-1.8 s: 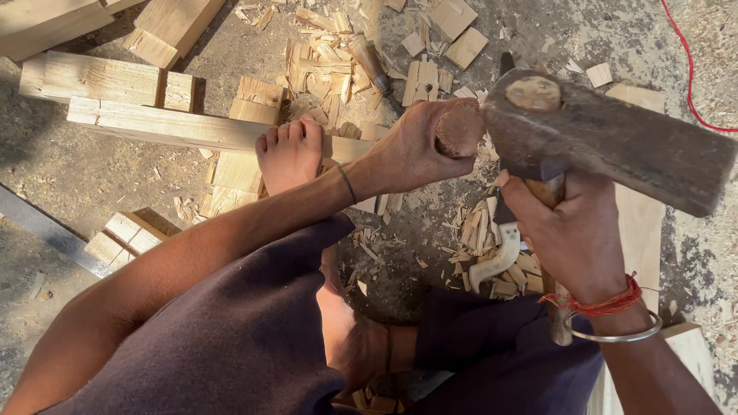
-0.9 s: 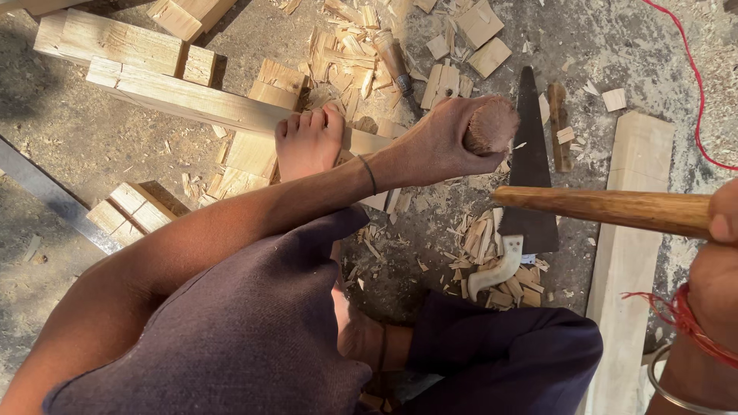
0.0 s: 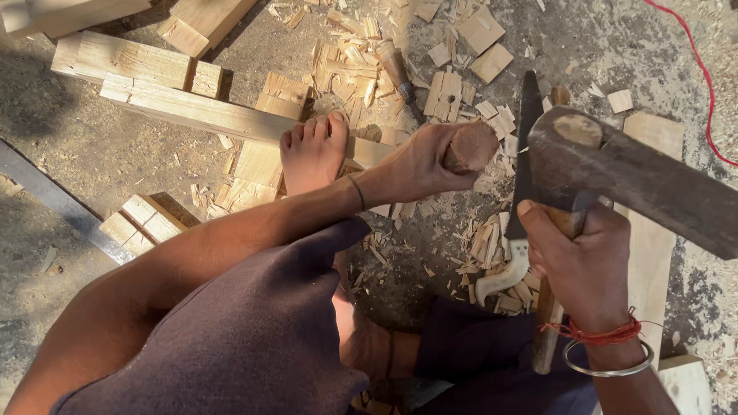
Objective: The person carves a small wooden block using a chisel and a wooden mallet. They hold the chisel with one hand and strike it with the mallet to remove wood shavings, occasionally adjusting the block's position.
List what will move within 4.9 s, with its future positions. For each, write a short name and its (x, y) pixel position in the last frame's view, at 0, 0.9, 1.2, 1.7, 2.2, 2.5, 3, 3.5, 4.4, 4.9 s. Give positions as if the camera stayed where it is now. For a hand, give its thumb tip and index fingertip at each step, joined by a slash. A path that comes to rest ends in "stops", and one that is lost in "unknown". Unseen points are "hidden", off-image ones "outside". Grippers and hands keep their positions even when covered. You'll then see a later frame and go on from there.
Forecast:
wide chisel with round wooden handle: (469, 150) (443, 101) (442, 101) (442, 101) (442, 102) (457, 122) (462, 137) (458, 132) (448, 131) (437, 133)
adze-style hammer with wooden handle: (582, 190) (613, 286) (609, 281) (601, 279) (603, 280) (597, 279) (688, 259) (621, 250) (565, 141) (541, 143)
left hand: (485, 179)/(489, 150) (477, 134)/(462, 117) (473, 135)/(459, 111) (469, 136)/(449, 102) (474, 137)/(456, 121) (483, 155)/(465, 133) (484, 167)/(478, 136) (477, 163)/(471, 140) (467, 160)/(460, 143) (462, 160)/(451, 148)
right hand: (527, 206)/(535, 226) (566, 239)/(559, 266) (562, 234)/(556, 261) (554, 232)/(552, 260) (558, 233)/(555, 263) (551, 237)/(548, 257) (640, 232)/(618, 240) (735, 168)/(672, 215) (527, 192)/(542, 215) (510, 188)/(530, 203)

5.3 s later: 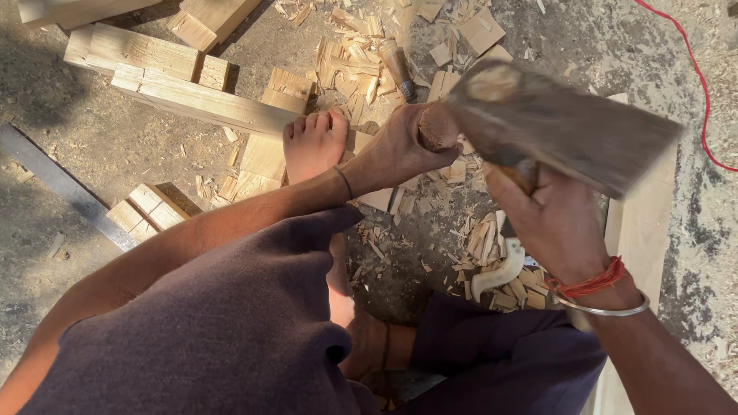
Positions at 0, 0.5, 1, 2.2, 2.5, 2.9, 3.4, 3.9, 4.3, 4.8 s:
wide chisel with round wooden handle: (437, 127) (434, 126) (432, 128) (428, 132) (419, 84) (430, 92) (434, 100) (465, 117) (485, 122) (483, 134)
adze-style hammer with wooden handle: (536, 144) (562, 151) (578, 271) (597, 297) (592, 287) (588, 286) (594, 290) (590, 286) (664, 260) (601, 273)
left hand: (459, 155)/(450, 141) (454, 151)/(441, 140) (460, 164)/(440, 152) (445, 160)/(437, 152) (463, 103)/(433, 106) (470, 120)/(458, 112) (469, 130)/(454, 123) (484, 148)/(475, 131) (497, 150)/(502, 117) (495, 165)/(501, 136)
right hand: (493, 175)/(517, 174) (531, 151)/(526, 169) (521, 231)/(525, 253) (554, 249)/(550, 270) (553, 241)/(550, 264) (550, 240)/(545, 263) (555, 246)/(548, 268) (554, 245)/(548, 268) (688, 229)/(643, 264) (662, 160)/(629, 232)

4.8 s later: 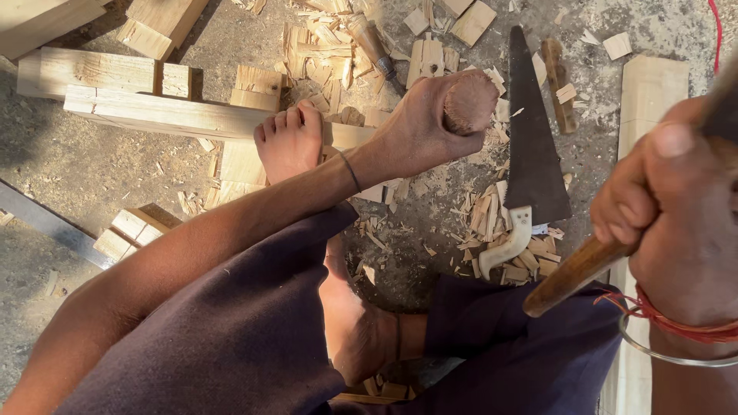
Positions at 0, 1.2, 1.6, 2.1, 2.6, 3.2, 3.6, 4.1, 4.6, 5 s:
wide chisel with round wooden handle: (468, 104) (403, 85) (440, 90) (456, 110) (448, 141) (449, 135) (445, 122) (446, 124) (445, 118) (439, 113)
adze-style hammer with wooden handle: (611, 248) (600, 241) (586, 291) (601, 277) (609, 221) (605, 170) (570, 150) (577, 149) (604, 160) (551, 144)
left hand: (485, 137)/(488, 103) (439, 113)/(426, 98) (486, 133)/(463, 92) (490, 156)/(470, 132) (479, 181)/(472, 149) (473, 170)/(467, 143) (473, 156)/(469, 127) (470, 155)/(462, 130) (472, 149)/(465, 118) (466, 142)/(459, 116)
right hand: (671, 112)/(639, 197) (529, 213)/(535, 227) (539, 247)/(534, 267) (559, 234)/(553, 256) (537, 191)/(545, 211) (538, 194)/(539, 208) (516, 175)/(516, 170) (518, 172)/(531, 199) (540, 176)/(550, 212) (485, 165)/(494, 181)

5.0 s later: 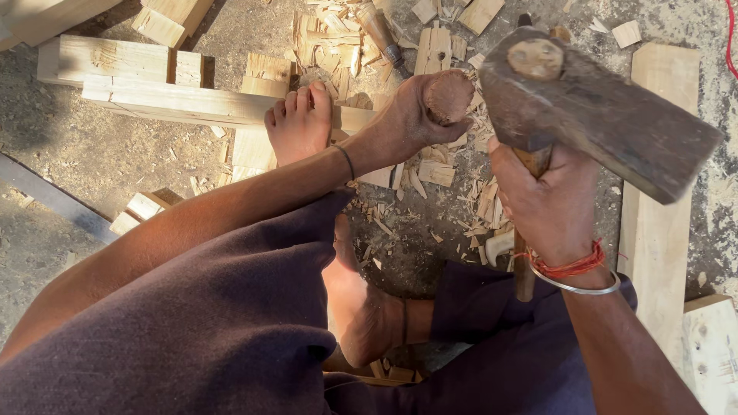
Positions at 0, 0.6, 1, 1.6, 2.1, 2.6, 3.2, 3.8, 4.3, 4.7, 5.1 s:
wide chisel with round wooden handle: (446, 98) (455, 115) (432, 58) (423, 108) (424, 118) (417, 111) (416, 129) (400, 114) (402, 101) (403, 89) (404, 80)
adze-style hammer with wooden handle: (559, 124) (562, 222) (586, 229) (574, 224) (627, 206) (596, 167) (619, 222) (486, 138) (478, 109) (464, 111) (544, 206)
left hand: (473, 126)/(466, 101) (476, 147)/(474, 115) (461, 93)/(447, 79) (455, 139)/(445, 118) (453, 150)/(443, 131) (446, 142)/(437, 124) (446, 157)/(438, 137) (440, 147)/(444, 115) (443, 127)/(443, 99) (433, 134)/(431, 98) (437, 109)/(418, 99)
right hand: (492, 147)/(501, 164) (498, 186)/(509, 205) (533, 188)/(536, 211) (502, 189)/(502, 207) (526, 177)/(535, 198) (501, 178)/(505, 170) (513, 224)/(507, 217) (446, 171)/(452, 135) (441, 152)/(457, 118) (433, 149)/(448, 113) (452, 207)/(465, 196)

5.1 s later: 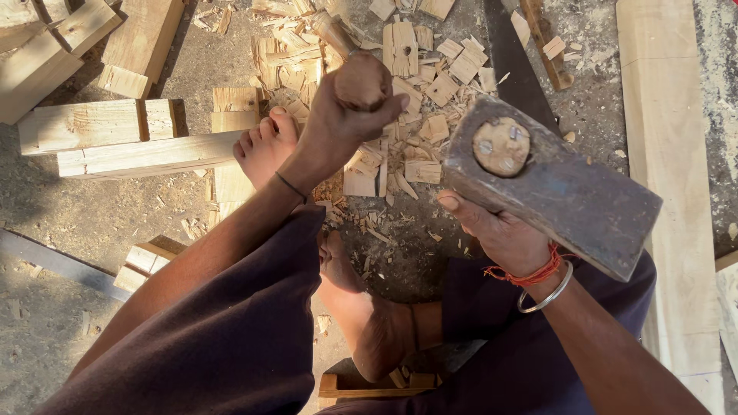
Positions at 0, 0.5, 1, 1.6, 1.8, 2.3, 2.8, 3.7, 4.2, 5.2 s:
wide chisel with round wooden handle: (362, 84) (367, 91) (383, 95) (370, 88) (362, 94) (381, 91) (373, 92) (354, 99) (348, 97) (375, 104)
adze-style hammer with wooden handle: (530, 187) (567, 219) (552, 127) (554, 122) (448, 110) (529, 104) (525, 85) (444, 97) (439, 104) (468, 106)
left hand: (401, 107)/(381, 100) (409, 112)/(391, 107) (415, 120)/(397, 109) (410, 115)/(394, 104) (413, 125)/(404, 93) (422, 116)/(407, 103) (411, 110)/(395, 102) (408, 121)/(399, 90) (405, 122)/(396, 90) (420, 121)/(412, 95)
right hand: (435, 203)/(449, 189) (482, 184)/(495, 196) (451, 132)/(467, 123) (454, 131)/(460, 125) (432, 142)/(437, 111) (452, 139)/(473, 157) (450, 136)/(467, 144) (415, 126)/(429, 110) (439, 138)/(428, 122) (432, 135)/(444, 113)

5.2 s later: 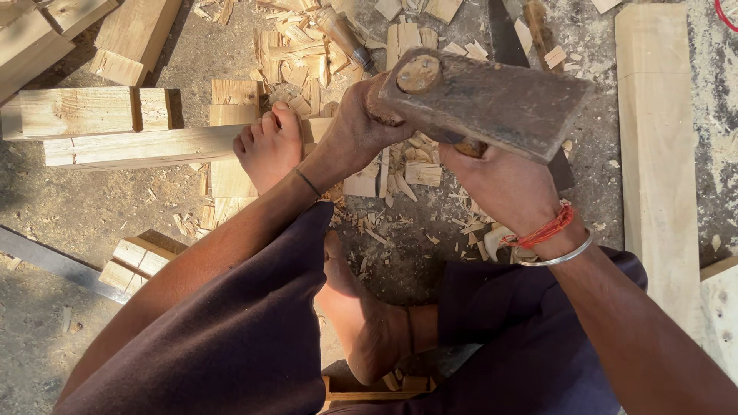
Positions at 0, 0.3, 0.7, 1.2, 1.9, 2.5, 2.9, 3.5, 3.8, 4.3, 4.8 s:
wide chisel with round wooden handle: (381, 104) (384, 92) (392, 87) (395, 93) (368, 87) (347, 55) (310, 83) (281, 127) (351, 61) outside (390, 21)
adze-style hammer with wooden handle: (475, 110) (502, 123) (546, 118) (540, 122) (521, 122) (572, 210) (612, 214) (631, 201) (627, 199) (645, 196) (645, 196)
left hand: (426, 122)/(418, 96) (422, 120)/(412, 94) (427, 117)/(411, 95) (430, 117)/(415, 98) (413, 105)/(397, 95) (386, 27)/(368, 40) (397, 108)/(403, 89) (348, 150)/(347, 132) (399, 68)/(375, 17) outside (435, 29)/(415, 10)
right hand: (438, 137)/(450, 116) (447, 154)/(447, 127) (460, 151)/(466, 156) (448, 146)/(452, 129) (449, 155)/(454, 144) (495, 176)/(504, 190) (545, 175)/(549, 193) (578, 162)/(575, 186) (572, 162)/(573, 186) (588, 161)/(584, 192) (607, 158)/(596, 191)

